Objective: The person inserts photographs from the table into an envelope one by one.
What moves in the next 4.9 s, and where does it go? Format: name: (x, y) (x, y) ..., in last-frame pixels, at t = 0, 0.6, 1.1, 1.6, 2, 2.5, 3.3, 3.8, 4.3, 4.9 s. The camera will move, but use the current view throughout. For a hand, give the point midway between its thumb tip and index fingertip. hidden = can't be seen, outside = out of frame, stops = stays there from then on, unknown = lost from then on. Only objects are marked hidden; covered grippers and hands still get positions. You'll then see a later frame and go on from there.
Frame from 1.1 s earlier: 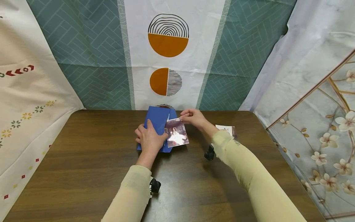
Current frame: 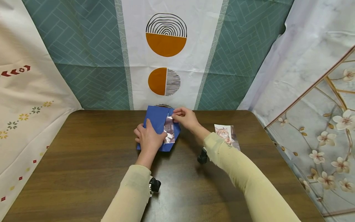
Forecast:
right hand: (171, 114) (172, 118) (170, 120) (168, 121) (169, 121) (170, 118) (167, 116) (171, 114) (193, 111) (221, 115)

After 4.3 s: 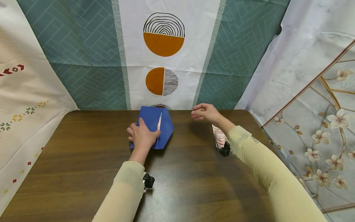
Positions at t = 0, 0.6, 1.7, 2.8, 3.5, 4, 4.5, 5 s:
photograph of a cat: (221, 138) (221, 138) (221, 138) (226, 138) (221, 139) (214, 136) (204, 134) (186, 134)
right hand: (191, 111) (218, 114) (229, 123) (227, 129) (220, 124) (215, 120) (206, 117) (190, 117)

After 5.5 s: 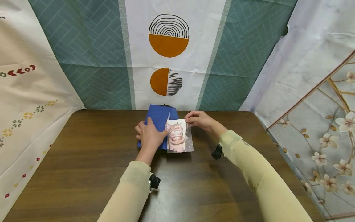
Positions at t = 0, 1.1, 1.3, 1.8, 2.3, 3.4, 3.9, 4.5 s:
photograph of a cat: (180, 136) (177, 129) (176, 129) (173, 129) (173, 127) (171, 124) stops
right hand: (184, 120) (181, 115) (180, 114) (177, 114) (179, 117) (174, 117) (175, 114) (173, 113)

